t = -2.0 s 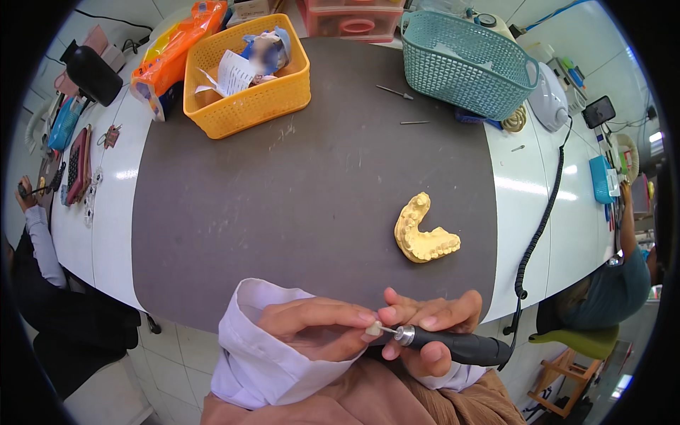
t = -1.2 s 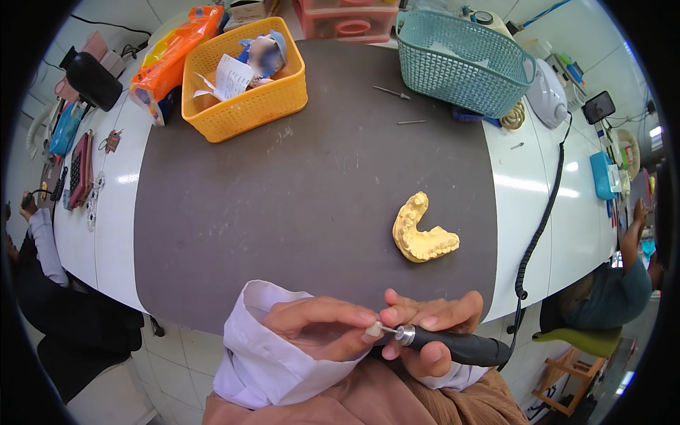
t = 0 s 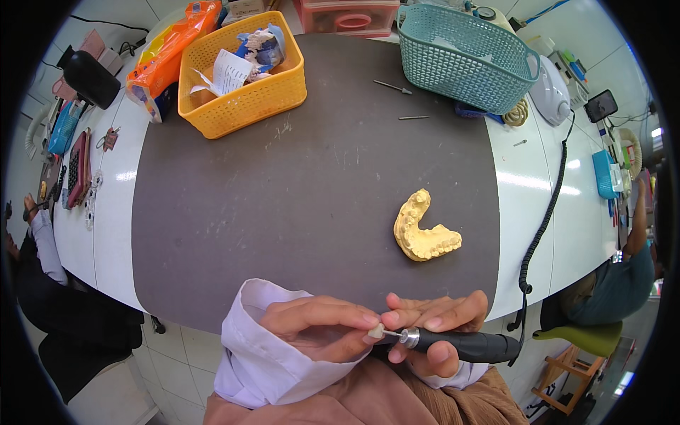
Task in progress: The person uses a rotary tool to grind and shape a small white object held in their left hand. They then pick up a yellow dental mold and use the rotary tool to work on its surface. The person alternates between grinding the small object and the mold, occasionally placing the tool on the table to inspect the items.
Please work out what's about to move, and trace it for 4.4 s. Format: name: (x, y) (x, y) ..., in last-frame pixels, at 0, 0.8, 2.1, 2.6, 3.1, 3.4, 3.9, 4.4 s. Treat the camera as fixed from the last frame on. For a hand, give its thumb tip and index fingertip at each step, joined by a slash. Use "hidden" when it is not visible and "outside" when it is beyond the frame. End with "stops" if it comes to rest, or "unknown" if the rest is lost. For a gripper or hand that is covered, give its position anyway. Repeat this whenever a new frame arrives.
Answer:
right hand: (430, 351)/(439, 320) (432, 354)/(439, 320) (422, 355)/(438, 326) (415, 352)/(433, 321) (422, 356)/(436, 324) stops

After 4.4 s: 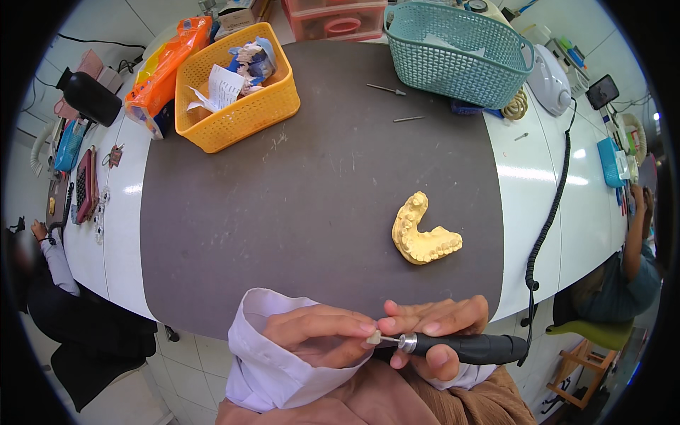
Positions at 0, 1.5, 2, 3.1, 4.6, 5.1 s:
black rotary tool: (463, 347) (462, 350) (466, 350) (459, 352) (458, 356) (456, 359)

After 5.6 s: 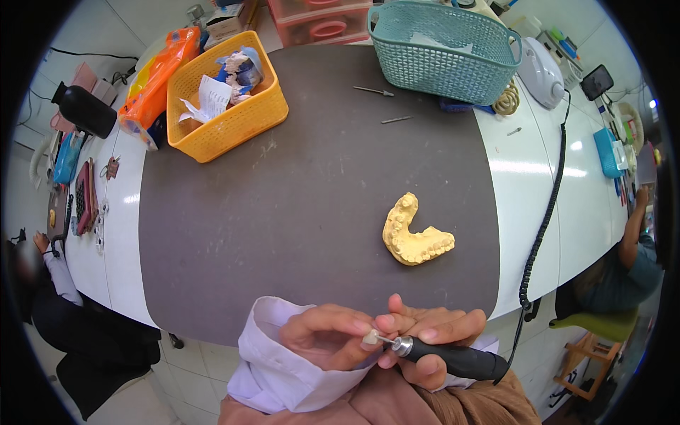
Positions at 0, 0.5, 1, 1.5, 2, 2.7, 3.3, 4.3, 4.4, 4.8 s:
black rotary tool: (452, 358) (461, 349) (461, 350) (461, 349) (461, 348) (460, 349) (461, 350) (494, 370) (489, 371) (463, 362)
small white dental crown: (371, 338) (371, 339) (373, 340) (373, 342) (371, 343) (370, 343) (372, 341) (359, 346) (363, 347) (361, 319)
left hand: (372, 344)/(362, 333) (368, 342)/(361, 329) (369, 343)/(365, 330) (368, 344)/(363, 332) (367, 344)/(361, 333) (368, 344)/(361, 331) (369, 344)/(361, 331) (362, 343)/(339, 331) (364, 344)/(343, 333) (359, 332)/(347, 317)
right hand: (419, 365)/(436, 333) (425, 356)/(436, 324) (425, 357)/(434, 327) (426, 354)/(434, 324) (428, 355)/(435, 322) (423, 361)/(434, 327) (424, 364)/(434, 330) (484, 378)/(488, 328) (474, 376)/(475, 327) (423, 362)/(447, 317)

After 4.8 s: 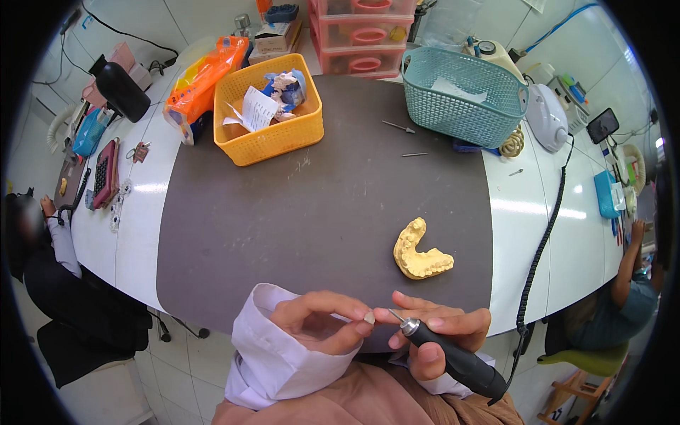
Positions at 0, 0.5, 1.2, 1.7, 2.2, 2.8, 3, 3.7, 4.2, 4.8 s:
black rotary tool: (455, 357) (449, 352) (458, 346) (451, 343) (449, 347) (450, 343) (454, 345) (499, 335) (519, 254) (456, 238)
small white dental crown: (369, 318) (364, 307) (376, 308) (375, 306) (374, 309) (371, 307) (369, 309) (382, 309) (391, 310) (399, 302)
left hand: (365, 330)/(358, 314) (362, 314)/(357, 298) (366, 312)/(375, 299) (367, 314)/(370, 298) (367, 313)/(372, 299) (366, 315)/(373, 300) (363, 315)/(375, 303) (376, 317)/(385, 305) (385, 317)/(389, 303) (392, 306)/(396, 298)
right hand: (421, 353)/(443, 319) (403, 350)/(429, 313) (433, 334)/(447, 307) (429, 330)/(438, 303) (427, 336)/(437, 308) (427, 336)/(435, 309) (428, 339)/(443, 312) (492, 328)/(497, 296) (491, 289)/(502, 284) (452, 302)/(469, 266)

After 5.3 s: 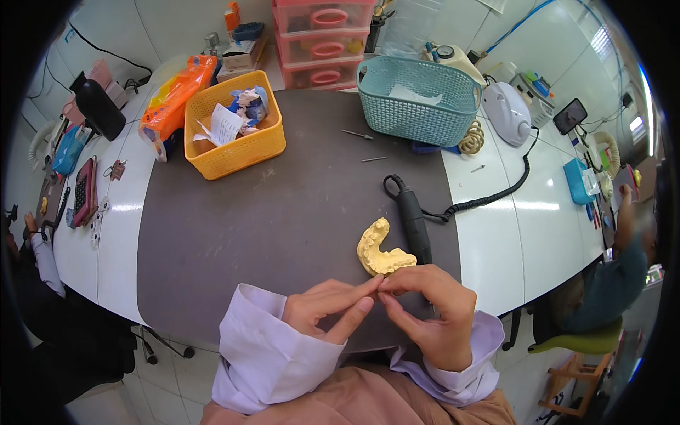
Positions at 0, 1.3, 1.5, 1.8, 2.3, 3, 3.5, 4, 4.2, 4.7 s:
small white dental crown: hidden (369, 302) (365, 317) (363, 322) (362, 321) (360, 329) (358, 328) (351, 321) (350, 325) (351, 315)
yellow dental mold: (379, 256) (358, 306) (359, 324) (359, 326) (355, 325) (344, 333) (339, 333) (343, 323) (345, 328) (351, 317)
left hand: (368, 301)/(374, 278) (357, 322)/(354, 281) (357, 340)/(359, 308) (357, 344)/(361, 313) (360, 344)/(358, 308) (356, 355)/(358, 320) (351, 353)/(355, 318) (346, 348)/(350, 309) (350, 350)/(351, 311) (356, 339)/(352, 305)
right hand: (393, 295)/(397, 281) (380, 323)/(377, 297) (376, 337)/(372, 311) (377, 342)/(373, 316) (375, 341)/(370, 314) (374, 348)/(360, 321) (371, 345)/(354, 318) (360, 348)/(361, 318) (361, 350)/(363, 320) (366, 333)/(371, 300)

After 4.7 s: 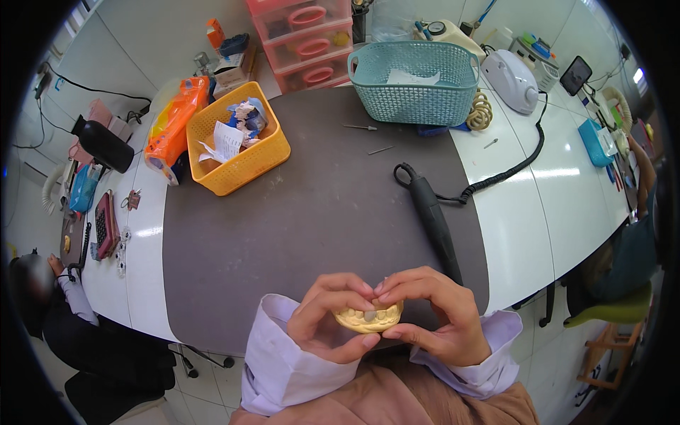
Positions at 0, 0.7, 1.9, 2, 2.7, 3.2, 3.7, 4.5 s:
black rotary tool: (433, 225) (433, 225) (433, 225) (433, 225) (433, 225) (433, 225) (436, 227) (504, 296)
small white dental crown: (370, 314) (372, 302) (373, 310) (370, 309) (373, 305) (377, 311) (383, 308) (389, 312)
left hand: (378, 338)/(369, 304) (379, 323)/(369, 295) (380, 335)/(369, 302) (379, 334)/(368, 300) (381, 329)/(372, 295) (382, 336)/(373, 301) (389, 330)/(379, 300) (391, 335)/(384, 304)
right hand: (387, 331)/(388, 298) (387, 317)/(387, 285) (388, 324)/(377, 292) (388, 323)/(380, 294) (388, 323)/(390, 293) (390, 329)/(389, 292) (435, 255)/(463, 241) (487, 311)/(482, 275)

